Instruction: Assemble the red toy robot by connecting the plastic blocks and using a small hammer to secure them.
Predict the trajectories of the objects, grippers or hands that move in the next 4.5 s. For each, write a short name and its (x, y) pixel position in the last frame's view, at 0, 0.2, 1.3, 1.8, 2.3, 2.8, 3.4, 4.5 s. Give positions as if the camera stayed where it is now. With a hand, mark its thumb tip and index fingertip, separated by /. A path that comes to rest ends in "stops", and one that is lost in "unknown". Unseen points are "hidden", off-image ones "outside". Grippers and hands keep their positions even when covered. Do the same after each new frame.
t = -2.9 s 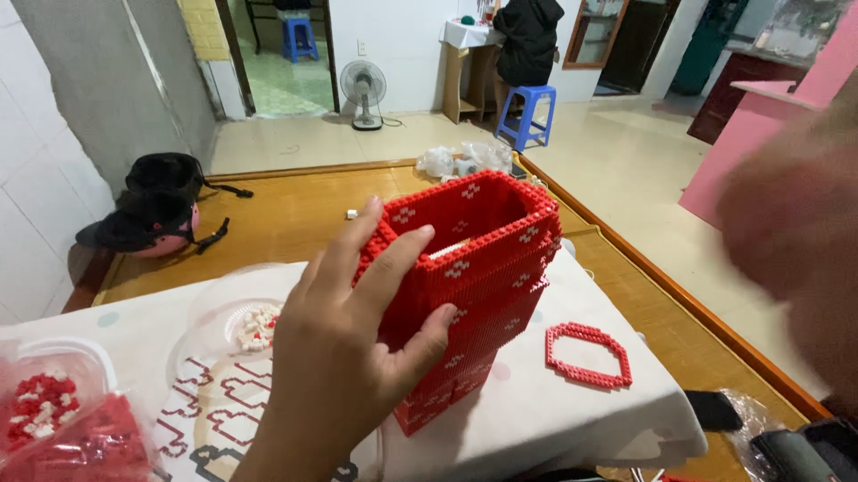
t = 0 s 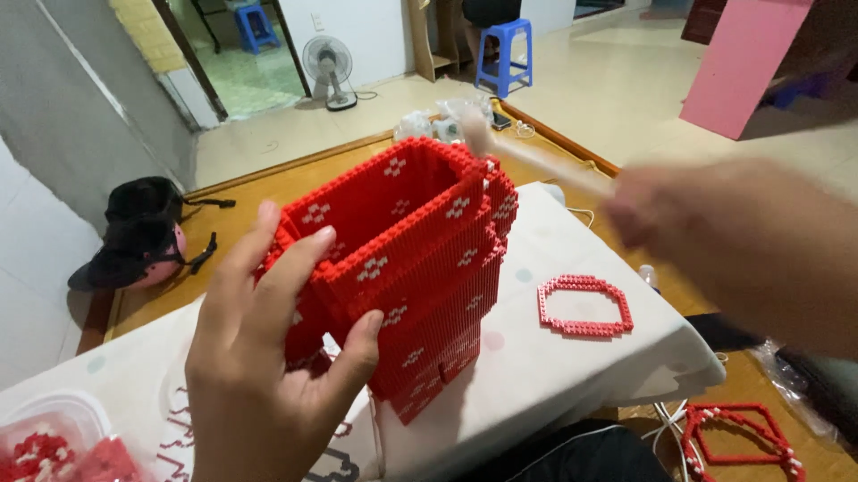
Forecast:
small white hammer: (526, 157) (516, 151) (512, 160) (528, 71) (775, 36) hidden hidden (515, 139)
left hand: (367, 310)/(322, 234) (362, 314)/(323, 234) (439, 247)/(394, 134) (444, 248)/(396, 136) (447, 249)/(398, 141) (449, 248)/(400, 137) (448, 250)/(402, 139) (453, 250)/(402, 177)
right hand: (628, 195)/(657, 242) (644, 166)/(676, 195) (643, 210)/(621, 222) (614, 187)/(590, 143) (637, 262)/(623, 267) (684, 199)/(679, 257) (671, 254)/(669, 287) (685, 190)/(662, 207)

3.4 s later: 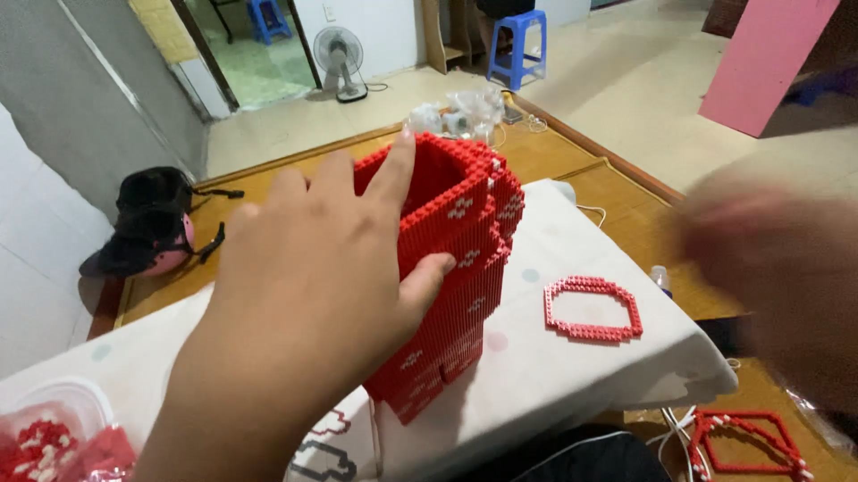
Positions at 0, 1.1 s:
left hand: (447, 253)/(400, 136) (452, 253)/(400, 176)
right hand: (685, 260)/(683, 296) (702, 192)/(678, 209)

